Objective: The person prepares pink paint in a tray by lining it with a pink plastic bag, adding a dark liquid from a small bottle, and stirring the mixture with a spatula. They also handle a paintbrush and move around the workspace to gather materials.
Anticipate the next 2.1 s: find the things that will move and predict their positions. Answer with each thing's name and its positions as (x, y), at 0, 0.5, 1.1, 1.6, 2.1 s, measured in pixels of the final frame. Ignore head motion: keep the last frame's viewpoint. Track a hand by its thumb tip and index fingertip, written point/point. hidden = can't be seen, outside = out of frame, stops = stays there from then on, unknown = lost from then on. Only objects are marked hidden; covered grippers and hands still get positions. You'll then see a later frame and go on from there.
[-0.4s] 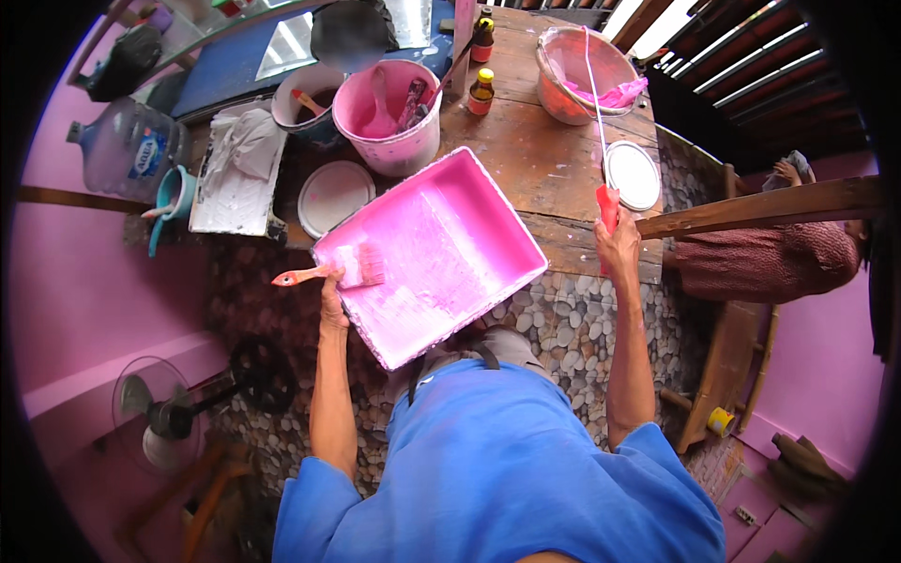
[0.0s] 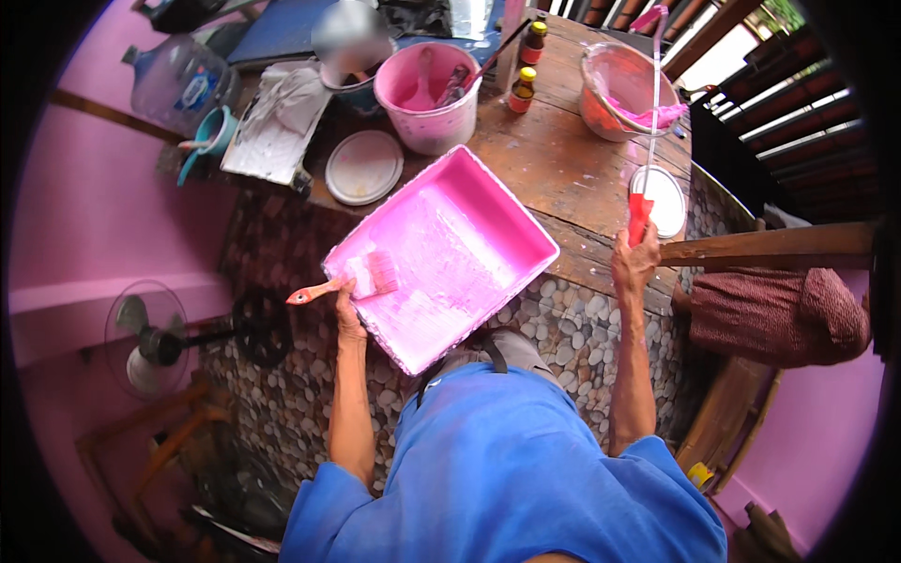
pink paint tray: (439, 258) (411, 299) (403, 428) (465, 513) outside
paintbrush with orange handle: (346, 283) (338, 361) (404, 490) (517, 532) outside
long paint roller with red handle: (653, 134) (555, 229) (424, 343) (407, 479) outside
left hand: (353, 281)/(358, 266) (342, 359)/(341, 342) (407, 487)/(397, 477) (513, 532)/(501, 530) outside
right hand: (626, 233)/(643, 219) (599, 380)/(607, 370) (572, 367)/(564, 354) (515, 409)/(510, 403) (506, 553)/(500, 552)

